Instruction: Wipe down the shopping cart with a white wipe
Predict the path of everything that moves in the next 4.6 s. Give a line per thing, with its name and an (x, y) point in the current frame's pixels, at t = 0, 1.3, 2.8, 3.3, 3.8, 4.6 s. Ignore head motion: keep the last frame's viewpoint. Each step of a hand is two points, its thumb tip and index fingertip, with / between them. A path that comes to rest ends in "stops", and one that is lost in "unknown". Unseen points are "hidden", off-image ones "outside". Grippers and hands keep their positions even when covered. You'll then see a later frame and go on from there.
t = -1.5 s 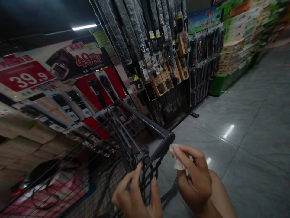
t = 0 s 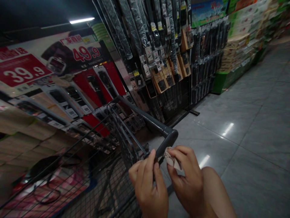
white wipe: (171, 159) (186, 142) (181, 158) (149, 181) (168, 155) (136, 192)
black wire shopping cart: (109, 171) (101, 173) (76, 195) (68, 201) (60, 211) (59, 217)
left hand: (155, 164)/(155, 152) (153, 168)/(153, 156) (145, 190)/(149, 176) (147, 198)/(151, 183) (148, 191)/(150, 177) (143, 195)/(123, 184)
right hand: (174, 161)/(168, 155) (186, 139)/(182, 138) (175, 162)/(177, 149) (162, 190)/(148, 180) (176, 158)/(163, 151) (149, 209)/(132, 195)

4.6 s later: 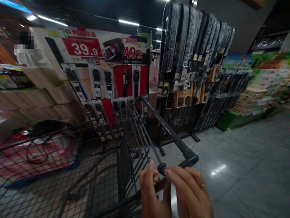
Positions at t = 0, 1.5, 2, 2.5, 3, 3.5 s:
white wipe: (166, 173) (175, 138) (180, 137) (183, 151) (186, 144) (182, 142)
right hand: (176, 188)/(164, 174) (179, 139)/(173, 136) (180, 137)/(175, 135) (192, 153)/(188, 153) (206, 140)/(201, 142) (195, 141)/(194, 142)

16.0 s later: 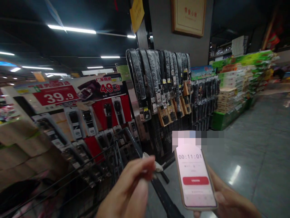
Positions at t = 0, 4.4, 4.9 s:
smartphone: (193, 171) (156, 121) (156, 122)
right hand: (217, 196)/(187, 160) (153, 128)/(160, 123) (154, 129)/(161, 123)

